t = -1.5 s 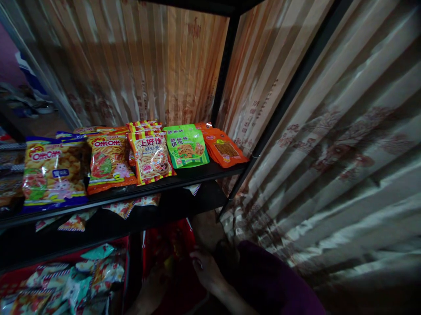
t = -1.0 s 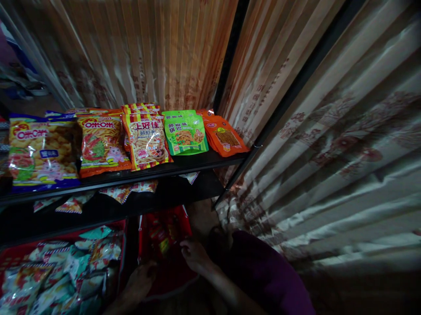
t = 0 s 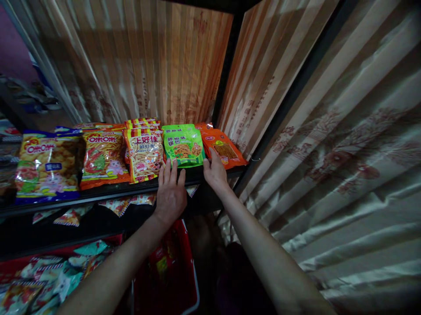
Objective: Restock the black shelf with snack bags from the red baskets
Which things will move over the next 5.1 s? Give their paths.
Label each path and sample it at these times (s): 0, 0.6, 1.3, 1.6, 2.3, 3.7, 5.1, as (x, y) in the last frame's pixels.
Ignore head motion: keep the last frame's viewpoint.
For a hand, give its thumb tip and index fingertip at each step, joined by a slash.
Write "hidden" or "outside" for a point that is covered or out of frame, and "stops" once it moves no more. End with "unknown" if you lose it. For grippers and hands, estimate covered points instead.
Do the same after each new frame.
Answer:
left hand: (182, 186)/(187, 169) (187, 181)/(189, 167) (185, 180)/(187, 168) (183, 181)/(186, 169) (193, 192)/(202, 184) (221, 154)/(220, 149) (221, 157)/(220, 150)
right hand: (205, 159)/(208, 147) (207, 159)/(204, 150) (205, 158)/(201, 152) (206, 157)/(203, 150) (229, 142)/(231, 138) unknown

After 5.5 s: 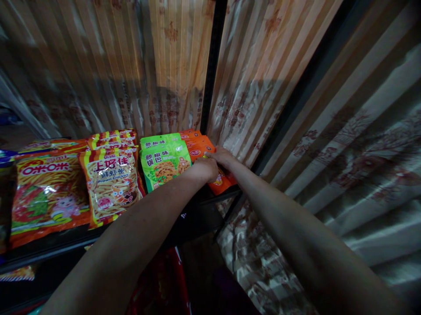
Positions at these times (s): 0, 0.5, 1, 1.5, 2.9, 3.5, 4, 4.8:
left hand: (211, 173)/(210, 165) (210, 171)/(208, 164) (209, 172)/(209, 168) (223, 191)/(218, 173) (224, 197)/(218, 176) (207, 222)/(205, 197) (184, 210)/(185, 186) (178, 203)/(184, 184)
right hand: (206, 154)/(212, 153) (208, 149)/(213, 152) (208, 150)/(212, 153) (209, 152)/(211, 147) (206, 151)/(204, 149) (196, 160)/(191, 155) (183, 141)/(181, 140) (180, 150)/(180, 151)

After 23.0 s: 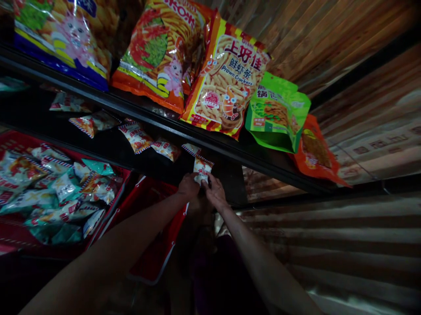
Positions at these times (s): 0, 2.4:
small white snack packet: (203, 169) (194, 166)
left hand: (197, 184)/(199, 175) (184, 175)/(183, 170)

